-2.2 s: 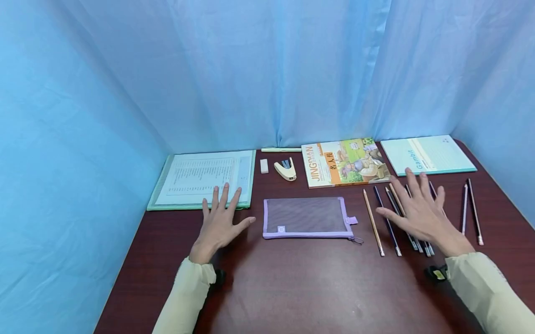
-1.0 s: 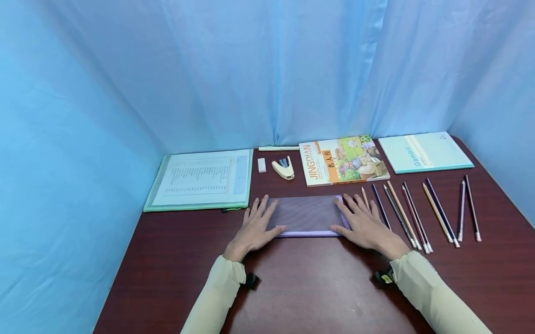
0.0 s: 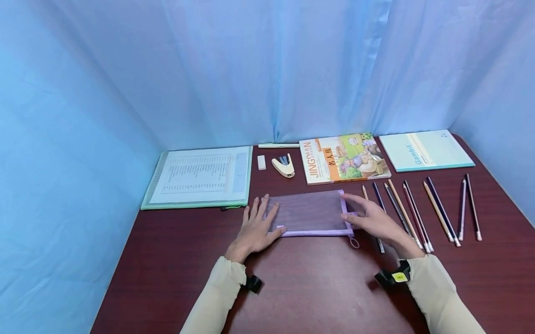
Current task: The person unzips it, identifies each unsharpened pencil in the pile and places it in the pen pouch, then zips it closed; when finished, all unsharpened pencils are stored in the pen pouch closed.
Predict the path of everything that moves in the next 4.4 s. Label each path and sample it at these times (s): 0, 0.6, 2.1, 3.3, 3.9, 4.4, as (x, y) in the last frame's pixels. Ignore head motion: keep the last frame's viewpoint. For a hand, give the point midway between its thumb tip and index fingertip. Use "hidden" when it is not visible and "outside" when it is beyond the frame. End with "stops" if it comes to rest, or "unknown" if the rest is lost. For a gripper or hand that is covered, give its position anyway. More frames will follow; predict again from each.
left hand: (286, 213) (286, 214) (347, 247) (291, 241) (254, 241) (292, 234)
right hand: (344, 205) (346, 220) stops

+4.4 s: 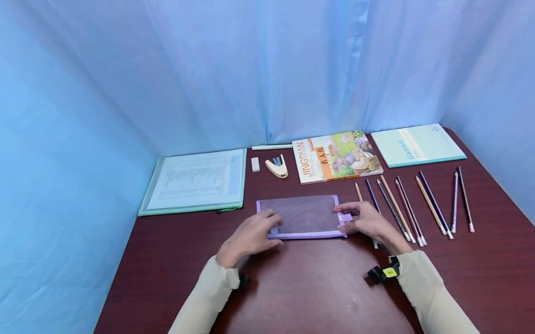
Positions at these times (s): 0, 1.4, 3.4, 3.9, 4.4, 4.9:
purple mesh pen pouch: (300, 217) (295, 224) (280, 230) stops
dark striped unsharpened pencil: (466, 199) (466, 199) (475, 195) (374, 212) (307, 225) (300, 227)
left hand: (285, 233) (301, 234) (295, 223) (296, 218) stops
right hand: (339, 219) (342, 212) (467, 186) (374, 194) (310, 211) (303, 208)

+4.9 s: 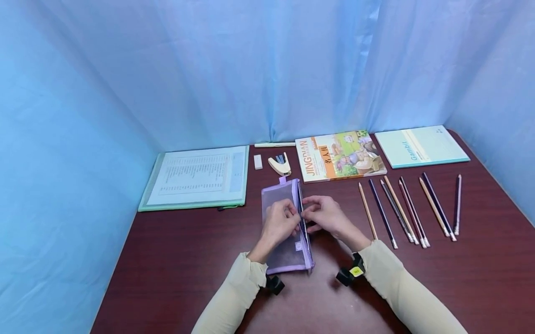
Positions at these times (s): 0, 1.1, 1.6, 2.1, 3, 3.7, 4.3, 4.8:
blue unsharpened pencil: (439, 206) (439, 206) hidden hidden (369, 212) (308, 220) hidden hidden
right hand: (306, 208) (436, 187) unknown

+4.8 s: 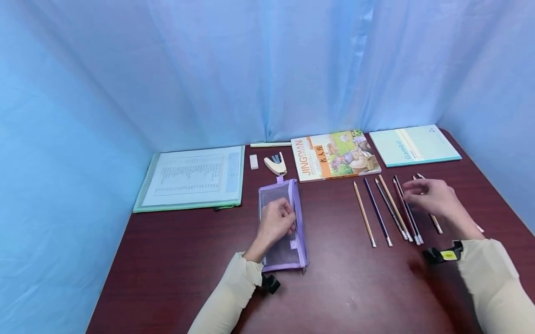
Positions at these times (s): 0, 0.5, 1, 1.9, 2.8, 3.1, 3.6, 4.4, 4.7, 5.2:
dark striped unsharpened pencil: (410, 210) (412, 209) (420, 210) (368, 210) (299, 220) hidden hidden hidden hidden hidden

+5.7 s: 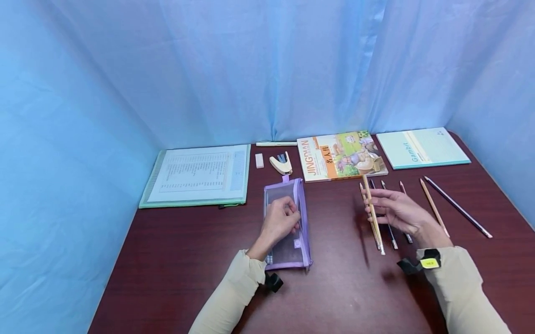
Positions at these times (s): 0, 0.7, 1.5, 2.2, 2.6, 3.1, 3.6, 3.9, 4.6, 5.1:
tan unsharpened pencil: (374, 213) (307, 219) hidden hidden hidden hidden hidden hidden hidden hidden
blue unsharpened pencil: (384, 214) (384, 214) (384, 214) (384, 214) (383, 214) (388, 211) (366, 211) (352, 212) (310, 220) (303, 222)
right hand: (369, 196) (307, 202) (316, 199) (388, 201) (386, 207) (388, 203) (368, 202) (352, 203) (311, 211) (306, 209)

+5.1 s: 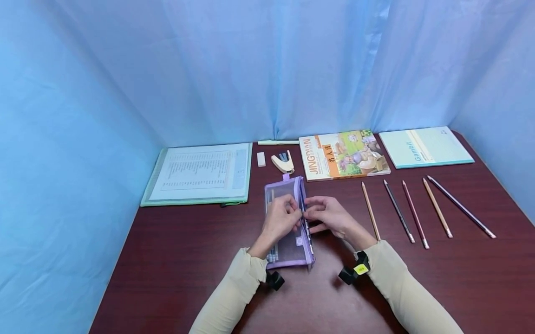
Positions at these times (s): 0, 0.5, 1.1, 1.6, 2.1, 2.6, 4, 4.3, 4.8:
purple mesh pen pouch: (288, 224) (288, 224) (289, 226) (289, 228) (288, 226) (284, 226) (299, 207) stops
tan unsharpened pencil: hidden hidden hidden hidden (277, 222) (274, 218) (298, 199) stops
left hand: (303, 210) (302, 211) (303, 213) (298, 225) (296, 267) (278, 257) (270, 218) stops
right hand: (309, 209) (317, 197) (300, 180) (301, 181) (303, 180) (314, 187) (346, 210) (346, 209) (279, 247)

